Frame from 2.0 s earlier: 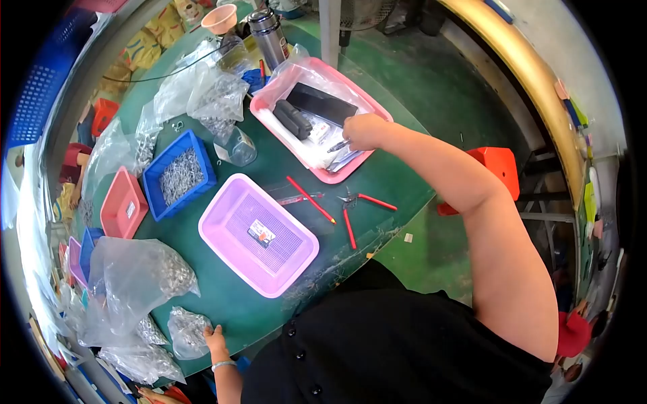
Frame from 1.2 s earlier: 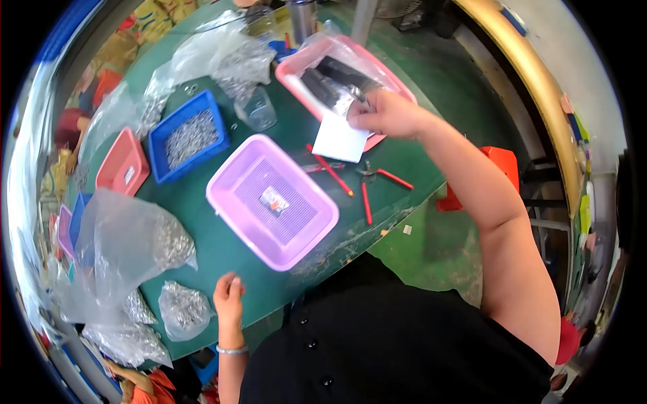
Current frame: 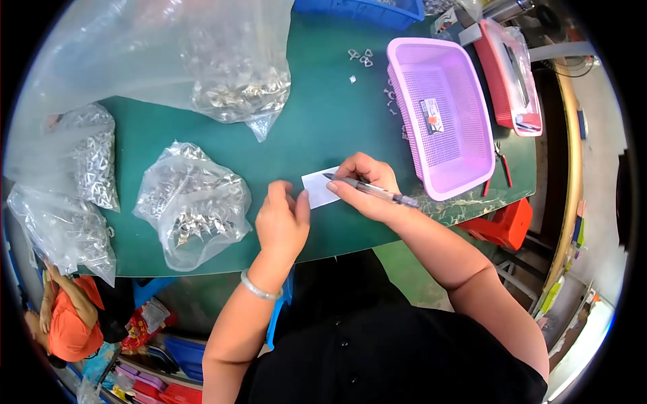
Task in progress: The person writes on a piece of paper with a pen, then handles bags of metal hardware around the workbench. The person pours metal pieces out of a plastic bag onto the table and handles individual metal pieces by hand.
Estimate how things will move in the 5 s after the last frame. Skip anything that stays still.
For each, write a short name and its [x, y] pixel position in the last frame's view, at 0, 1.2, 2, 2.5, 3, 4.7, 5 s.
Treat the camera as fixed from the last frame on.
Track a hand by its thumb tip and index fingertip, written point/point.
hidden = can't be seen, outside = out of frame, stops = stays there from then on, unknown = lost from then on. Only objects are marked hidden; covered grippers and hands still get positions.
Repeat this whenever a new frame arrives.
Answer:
clear ballpoint pen: [372, 190] [363, 207] [368, 204] [371, 199] stops
left hand: [302, 197]/[293, 193] [321, 219]/[317, 200] [319, 220]/[318, 200] unknown
right hand: [333, 184]/[342, 180] [327, 189]/[342, 194] [330, 186]/[345, 192] [333, 184]/[352, 189] stops

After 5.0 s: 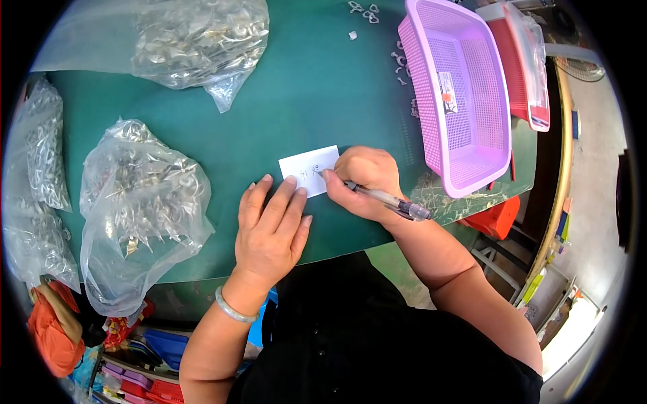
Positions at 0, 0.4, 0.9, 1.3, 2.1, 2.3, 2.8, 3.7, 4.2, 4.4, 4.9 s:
clear ballpoint pen: [378, 195] [379, 196] [379, 195] [395, 179] [555, 147] [553, 131] [549, 115] hidden hidden hidden hidden
white paper slip: hidden hidden [308, 170] [308, 170] [294, 164] [289, 163] [306, 170] hidden outside outside hidden
small bag of metal parts: [145, 207] [145, 207] [145, 207] [145, 207] [145, 207] [145, 207] [145, 207] [145, 207] [145, 207] [145, 207] [123, 200]
right hand: [327, 172]/[350, 180] [331, 168]/[357, 180] [329, 172]/[356, 182] [343, 164]/[353, 164] [554, 153]/[552, 149] [556, 148]/[554, 149] [552, 124]/[547, 122] [554, 181]/[561, 166] [582, 152]/[590, 131] [585, 158]/[594, 122] [212, 262]/[174, 205]

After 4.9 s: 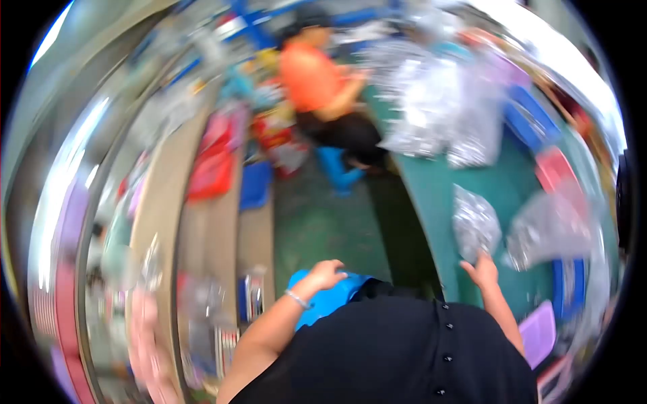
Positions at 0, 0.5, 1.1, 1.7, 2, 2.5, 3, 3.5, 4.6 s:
small bag of metal parts: [475, 224] [484, 196] [485, 208] [484, 209] [482, 222] stops
left hand: [345, 275]/[340, 265] [298, 394]/[302, 395] [297, 380]/[298, 384] [293, 384]/[298, 386] [288, 386]/[291, 390] [284, 388]/[286, 391] [278, 400]/[279, 403] outside outside
right hand: [464, 265]/[480, 250] [499, 202]/[501, 212] [496, 206]/[499, 214] [494, 217]/[498, 206] [495, 237]/[503, 216] [496, 246]/[503, 229] [457, 287]/[455, 274] [430, 315]/[425, 308] [450, 304]/[446, 296]

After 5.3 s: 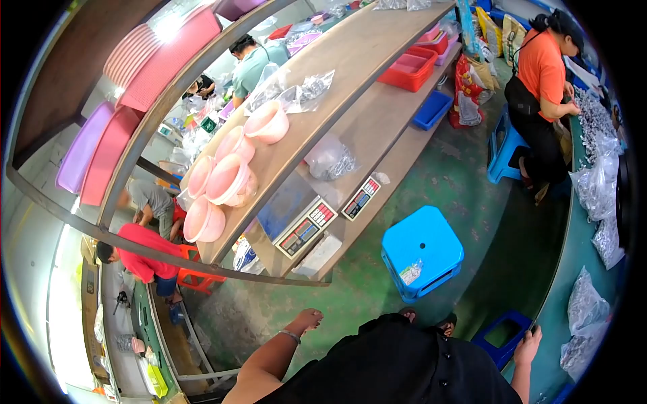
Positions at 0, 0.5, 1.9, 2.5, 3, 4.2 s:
left hand: [322, 315]/[320, 318] [324, 313]/[324, 314] [401, 275]/[395, 283] [443, 261]/[437, 260] [516, 242]/[512, 235] [600, 296]/[600, 300]
right hand: [526, 341]/[529, 333] [526, 340]/[529, 333] [533, 333]/[536, 329] [539, 349]/[544, 345] [549, 361]/[555, 360] unknown

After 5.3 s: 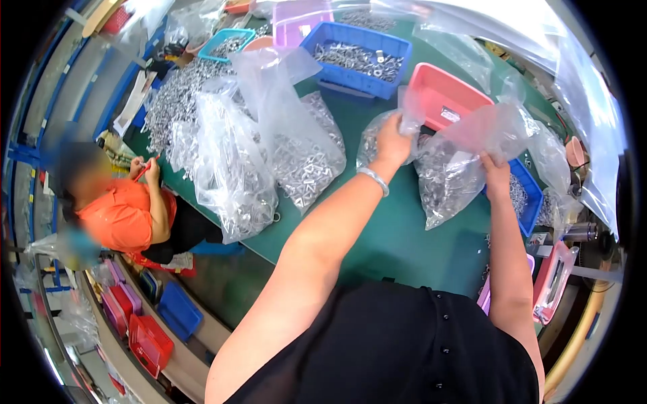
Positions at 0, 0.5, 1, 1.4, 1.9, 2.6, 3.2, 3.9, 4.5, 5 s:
small bag of metal parts: [382, 139] [392, 139] [392, 139] [392, 139] [392, 139] [392, 139] [392, 139] [408, 149] [377, 145] [305, 116]
tall bag of shiny metal parts: [460, 167] [402, 182] [402, 182] [402, 182] [402, 182] [402, 182] [402, 182] [485, 188] [436, 148] [361, 107]
large bag of metal rings: [301, 141] [301, 141] [304, 143] [347, 160] [352, 167] [371, 210] [379, 221] [373, 234] stops
left hand: [412, 130]/[399, 114] [294, 246]/[284, 230] [270, 236]/[258, 218] [269, 234]/[257, 216] [269, 233]/[258, 216] [310, 206]/[314, 205] [311, 211]/[320, 213] [412, 164]/[402, 111] [372, 98]/[376, 104] [313, 72]/[317, 77]
right hand: [482, 153]/[484, 149] [376, 204]/[388, 167] [305, 140]/[314, 133] [367, 193]/[369, 191] [378, 208]/[378, 207] [400, 263]/[397, 259] [392, 283]/[393, 268] [475, 192]/[505, 180] [441, 156]/[440, 153] [382, 104]/[383, 101]

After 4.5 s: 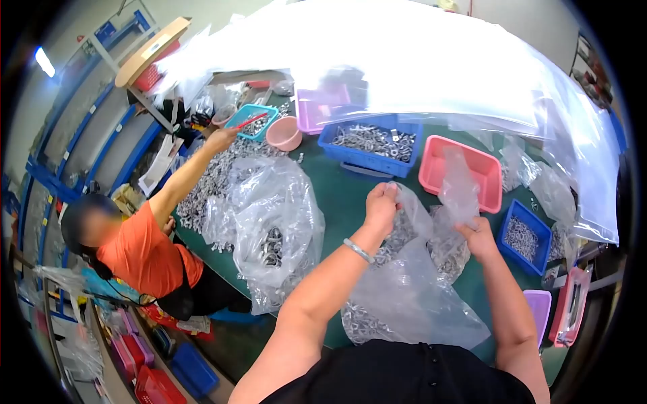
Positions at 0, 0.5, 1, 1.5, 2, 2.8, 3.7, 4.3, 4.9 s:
small bag of metal parts: [398, 222] [333, 199] [340, 184] [332, 188] stops
tall bag of shiny metal parts: [451, 222] [387, 193] [397, 191] stops
large bag of metal rings: [404, 303] [404, 303] [404, 303] [388, 307] [394, 315] [448, 316] [438, 315] stops
loose metal ring: hidden hidden hidden hidden hidden hidden [367, 343] [367, 343] [373, 291]
left hand: [395, 184]/[398, 189] [343, 162]/[347, 167] [341, 222]/[320, 208] [340, 284]/[346, 293] [341, 290]/[341, 293] [422, 303]/[415, 305] [381, 304]/[380, 309] [370, 350]/[368, 341] [374, 294]/[371, 287]
right hand: [456, 226]/[454, 223] [403, 189]/[404, 185] [428, 186]/[441, 162] [422, 319]/[418, 296] [446, 311]/[440, 306] [515, 299]/[515, 294] [460, 339]/[481, 317] [468, 342]/[488, 325] [477, 347]/[495, 331]

